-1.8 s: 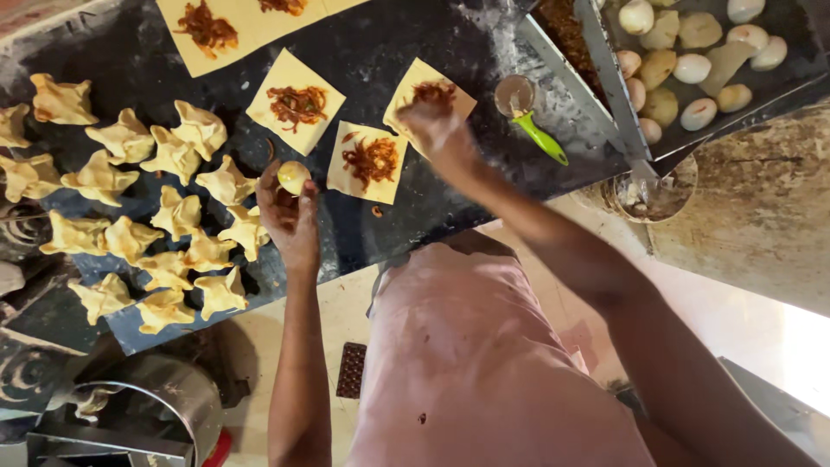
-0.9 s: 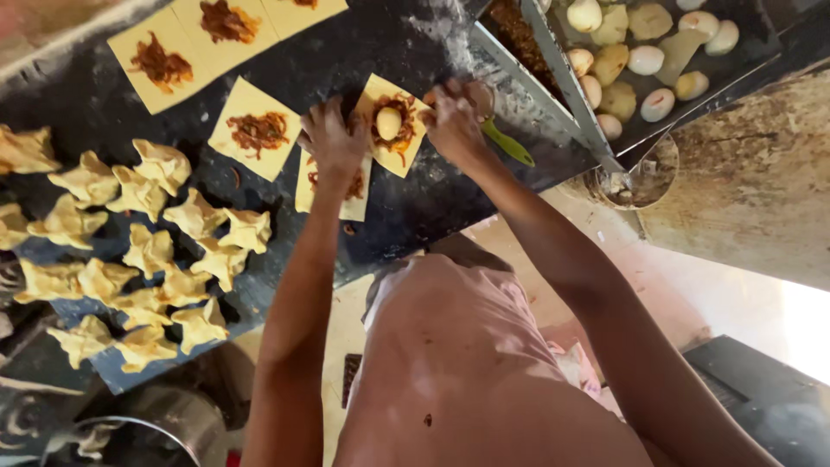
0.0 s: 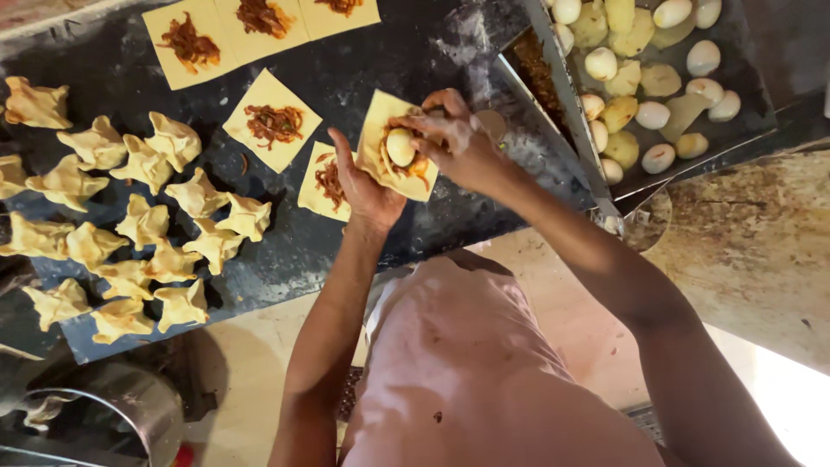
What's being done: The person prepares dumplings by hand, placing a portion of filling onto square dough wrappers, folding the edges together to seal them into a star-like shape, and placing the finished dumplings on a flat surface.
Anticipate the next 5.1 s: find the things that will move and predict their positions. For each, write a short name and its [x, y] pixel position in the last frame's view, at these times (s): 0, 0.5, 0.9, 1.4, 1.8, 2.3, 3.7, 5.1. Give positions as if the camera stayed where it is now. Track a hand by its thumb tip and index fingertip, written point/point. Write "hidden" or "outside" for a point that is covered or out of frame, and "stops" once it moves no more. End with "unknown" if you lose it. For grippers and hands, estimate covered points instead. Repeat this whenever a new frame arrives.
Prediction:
square dough wrapper with filling (first dumpling): [398, 147] [399, 171] [357, 188] [321, 190] [300, 196] [298, 196] [298, 193] [296, 170]
boiled egg half: [401, 147] [395, 171] [358, 185] hidden hidden hidden hidden hidden
left hand: [326, 131]/[396, 111] [354, 153]/[395, 141] [362, 186]/[361, 161] [309, 183]/[312, 153] [308, 193]/[311, 163] [298, 200]/[305, 165] [298, 183]/[306, 149] [310, 177]/[297, 122]
right hand: [409, 148]/[398, 123] [401, 179]/[385, 155] [359, 167]/[348, 149] [343, 247]/[327, 211] [329, 205]/[320, 192] [318, 197]/[310, 169] [328, 237]/[311, 189] [357, 178]/[341, 152]

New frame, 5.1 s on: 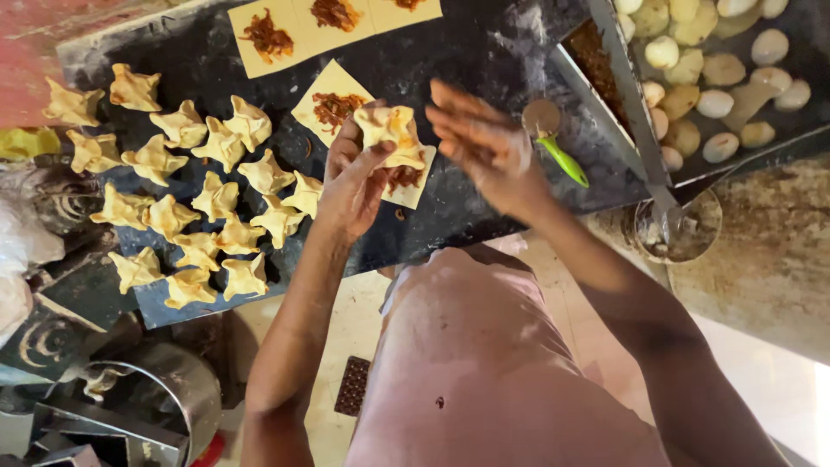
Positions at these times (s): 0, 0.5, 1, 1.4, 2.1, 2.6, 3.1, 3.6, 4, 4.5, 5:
square dough wrapper with filling (first dumpling): [389, 135] [400, 138] [408, 142] [371, 152] [185, 78] [183, 66] [180, 82] stops
square dough wrapper with filling (second dumpling): [406, 9] [406, 9] [406, 9] [406, 9] [406, 9] [406, 9] [406, 9] [406, 9] [406, 9] [411, 15] [480, 61]
left hand: [392, 148]/[383, 100] [404, 150]/[392, 114] [407, 173]/[392, 125] [372, 165]/[361, 136] [189, 83]/[165, 76] [180, 75]/[146, 42] [377, 154]/[386, 138] [362, 26]/[362, 8] [361, 8]/outside outside [421, 40]/[449, 40]
right hand: [438, 150]/[426, 125] [446, 166]/[430, 140] [451, 158]/[438, 145] [407, 185]/[394, 174] [442, 137]/[449, 114] [441, 149]/[447, 132] [443, 154]/[448, 143] [472, 146]/[484, 131] [471, 138]/[482, 127] [473, 143]/[483, 131] [475, 146]/[488, 133]

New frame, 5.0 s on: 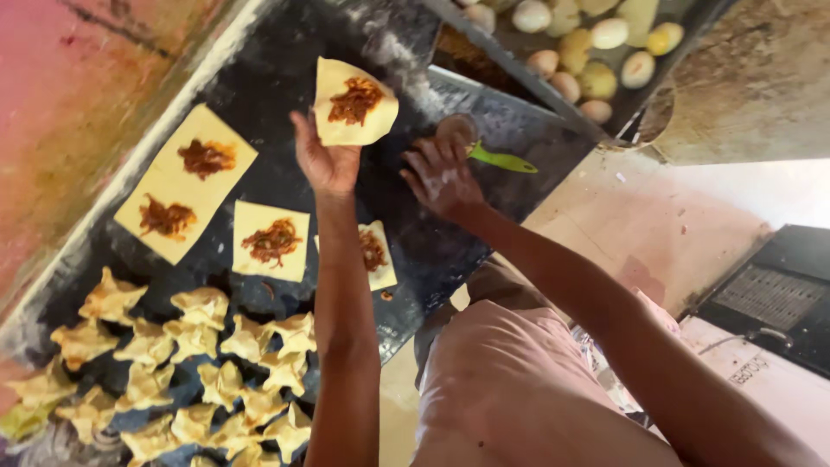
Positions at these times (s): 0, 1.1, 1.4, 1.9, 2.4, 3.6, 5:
square dough wrapper with filling (second dumpling): [354, 104] [424, 188] [426, 190] [440, 198] [437, 231] [336, 306] [363, 275]
boiled egg half: outside outside outside outside [433, 230] [328, 282] hidden
left hand: [289, 118]/[313, 98] [346, 226]/[387, 159] [345, 220]/[393, 165] [359, 217]/[415, 170] [366, 234]/[425, 189] [329, 295]/[314, 268] [355, 264]/[348, 232]
right hand: [405, 172]/[408, 153] outside outside outside [463, 228]/[430, 233] [375, 340]/[353, 338] [376, 286]/[356, 268]

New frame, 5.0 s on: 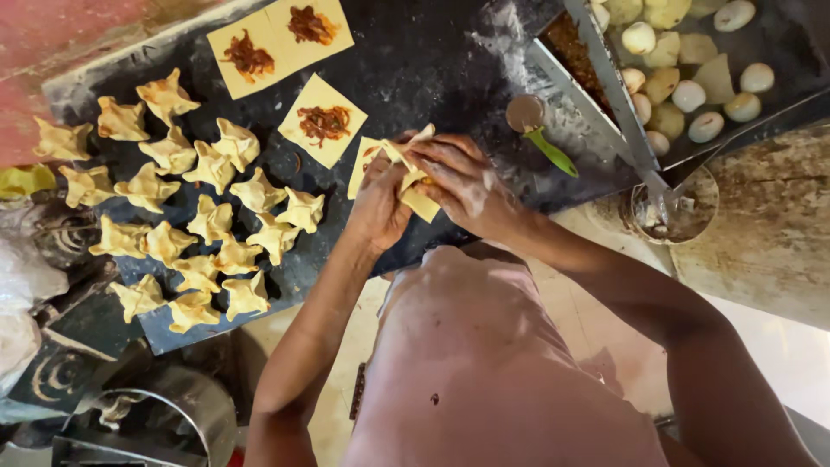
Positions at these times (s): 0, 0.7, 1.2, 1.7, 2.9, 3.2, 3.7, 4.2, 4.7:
square dough wrapper with filling (second dumpling): [412, 169] [439, 145] [425, 138] [413, 127] [348, 138] [331, 150] [321, 173] [305, 177] [360, 82]
left hand: [407, 160]/[416, 132] [454, 159]/[446, 119] [440, 134]/[437, 110] [421, 139]/[410, 114] [343, 163]/[325, 126] [318, 170]/[322, 139] [308, 191]/[307, 152] [287, 193]/[278, 153] [204, 207]/[202, 184]
right hand: [418, 183]/[412, 156] [461, 157]/[468, 141] [456, 150]/[458, 134] [448, 163]/[437, 146] [378, 189]/[362, 159] [359, 183]/[338, 171] [343, 174]/[310, 159] [312, 213]/[302, 169] [341, 83]/[348, 74]

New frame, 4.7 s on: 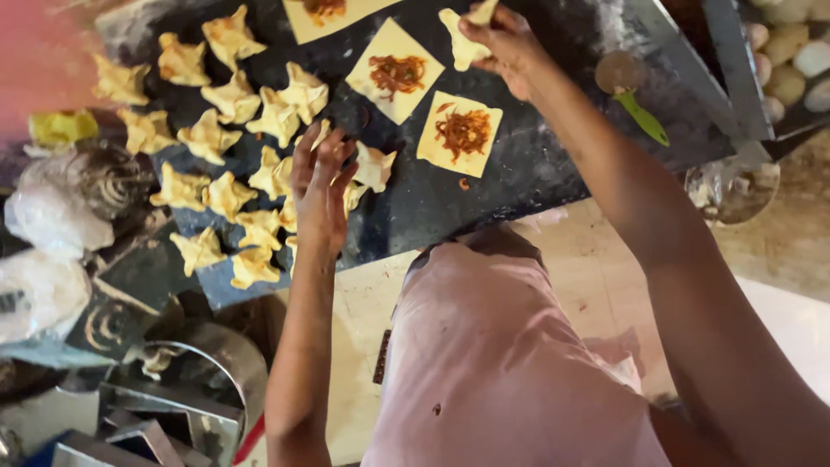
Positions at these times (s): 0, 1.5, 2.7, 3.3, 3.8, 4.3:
square dough wrapper with filling (second dumpling): [468, 35] [497, 50] stops
square dough wrapper with filling: [322, 13] [317, 14] [533, 132] [561, 112] [568, 105] [568, 105]
left hand: [325, 147]/[316, 124] outside [527, 100]/[538, 77] [531, 122]/[519, 76] [450, 138]/[444, 123] [557, 78]/[560, 63]
right hand: [464, 31]/[467, 22] [525, 74]/[551, 45] [614, 93]/[634, 74] [668, 141]/[679, 118] [673, 131]/[692, 108] [665, 144]/[676, 110]

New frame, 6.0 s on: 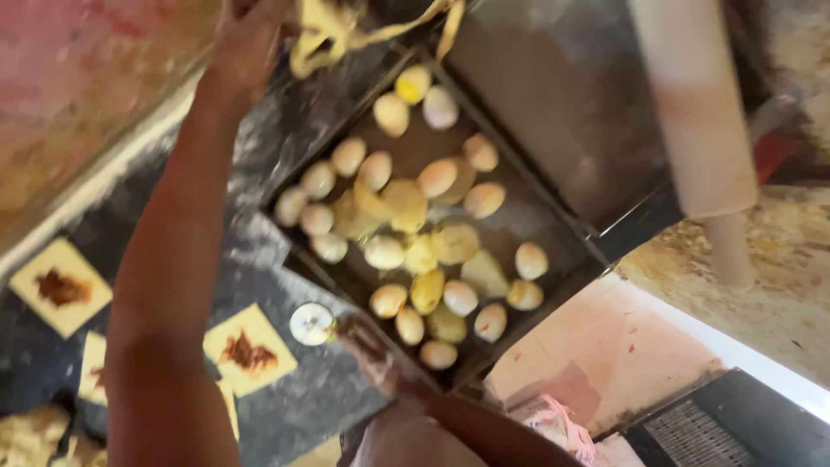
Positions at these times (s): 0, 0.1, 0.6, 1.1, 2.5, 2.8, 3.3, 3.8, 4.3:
green-handled wheel cutter: [332, 330] [329, 331] [184, 278] [189, 237] [233, 250] [233, 250] hidden hidden hidden
long scrap of dough: hidden [276, 98] [188, 161] [178, 201] hidden [88, 301] hidden hidden hidden
small dough patch: hidden hidden hidden hidden [113, 323] [167, 394] [206, 380] [246, 384] [224, 402]
right hand: [362, 354]/[338, 334] [356, 356]/[331, 336] [224, 288]/[209, 265] [221, 254]/[191, 217] [235, 360]/[219, 344] [259, 402]/[223, 393] [275, 403]/[241, 397] [271, 380]/[263, 358] [236, 415]/[232, 368]

